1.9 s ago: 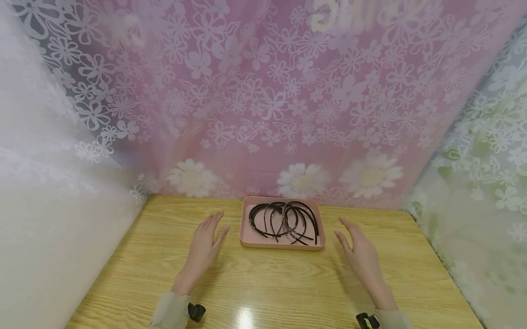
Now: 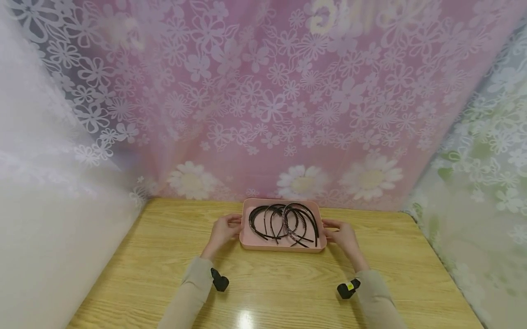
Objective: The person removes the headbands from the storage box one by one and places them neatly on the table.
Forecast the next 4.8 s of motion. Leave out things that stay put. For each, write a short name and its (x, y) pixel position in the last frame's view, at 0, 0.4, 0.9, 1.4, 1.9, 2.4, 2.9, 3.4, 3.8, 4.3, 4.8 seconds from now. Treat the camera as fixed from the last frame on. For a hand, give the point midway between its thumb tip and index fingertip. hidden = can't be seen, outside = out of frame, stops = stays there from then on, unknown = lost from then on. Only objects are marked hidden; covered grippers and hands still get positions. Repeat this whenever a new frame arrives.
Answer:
pink rectangular tray: (282, 225) (282, 225) (283, 227) (282, 231) (282, 236) (282, 240) (282, 245) (282, 250) (282, 253) (283, 258) (283, 259)
black toothed headband: (300, 223) (300, 223) (300, 225) (300, 229) (300, 234) (300, 238) (300, 243) (301, 248) (302, 251) (303, 256) (302, 258)
black toothed headband: (301, 228) (300, 228) (300, 230) (301, 234) (301, 238) (301, 243) (301, 248) (302, 253) (303, 257) (303, 261) (303, 263)
left hand: (248, 221) (248, 222) (247, 224) (246, 228) (245, 232) (245, 236) (243, 242) (243, 246) (243, 249) (242, 254) (242, 256)
right hand: (327, 224) (328, 225) (328, 227) (329, 231) (330, 236) (330, 240) (331, 246) (332, 251) (333, 254) (334, 259) (334, 262)

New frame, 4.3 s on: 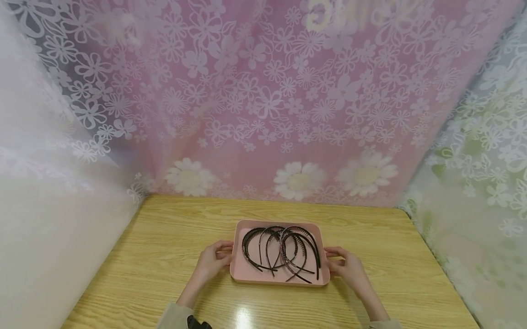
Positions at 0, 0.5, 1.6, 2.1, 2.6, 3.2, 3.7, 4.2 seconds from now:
left hand: (239, 250) (239, 251) (245, 235) (248, 238) stops
right hand: (330, 254) (330, 257) (329, 257) (329, 257) (327, 236) (309, 236) stops

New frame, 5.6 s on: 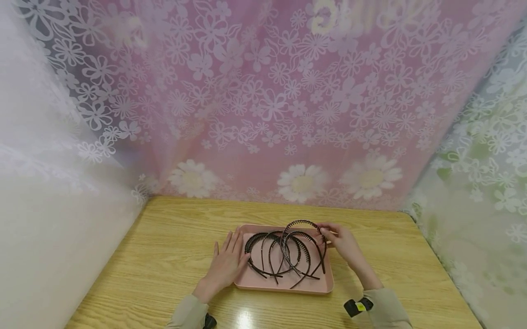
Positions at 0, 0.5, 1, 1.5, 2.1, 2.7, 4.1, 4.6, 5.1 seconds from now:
black toothed headband: (305, 245) (309, 240) (319, 236) (336, 234) (355, 232) (352, 232) (344, 237) stops
right hand: (324, 226) (329, 221) (341, 218) (359, 218) (378, 218) (373, 218) (362, 226) (362, 226) (363, 221)

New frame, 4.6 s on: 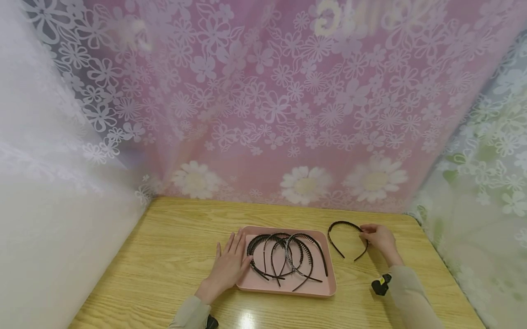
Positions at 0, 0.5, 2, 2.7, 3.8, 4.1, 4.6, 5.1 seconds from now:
black toothed headband: (306, 258) (306, 258) (306, 258) (306, 258) (304, 267) stops
right hand: (366, 230) (367, 225) (327, 223) (314, 233) unknown

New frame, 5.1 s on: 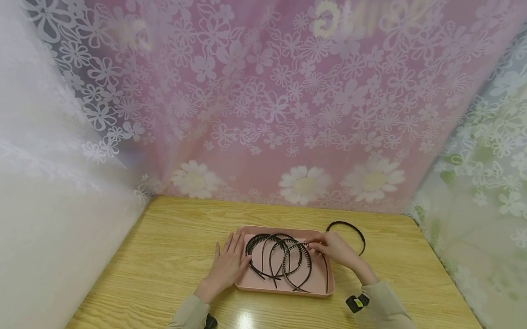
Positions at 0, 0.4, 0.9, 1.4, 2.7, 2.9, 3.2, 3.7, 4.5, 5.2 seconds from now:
black toothed headband: (306, 268) (308, 258) (310, 252) (318, 247) (349, 242) (353, 243) (362, 243) (376, 240) (395, 241) (401, 241)
right hand: (313, 243) (318, 232) (323, 227) (331, 223) (364, 221) (370, 222) (379, 222) (395, 223) (415, 225) (421, 226)

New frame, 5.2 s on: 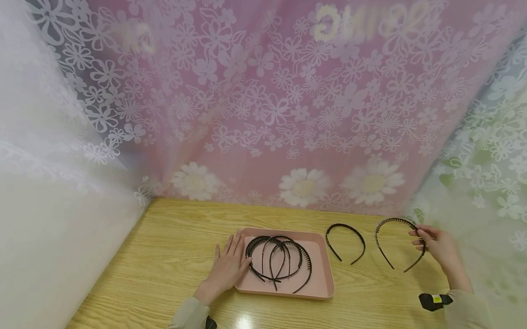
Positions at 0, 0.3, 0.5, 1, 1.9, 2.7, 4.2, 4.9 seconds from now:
black toothed headband: (400, 243) (402, 248) (401, 250) (398, 254) (393, 251) stops
right hand: (420, 228) (422, 232) (422, 234) (419, 238) (412, 237) (413, 238) (410, 230) (392, 225)

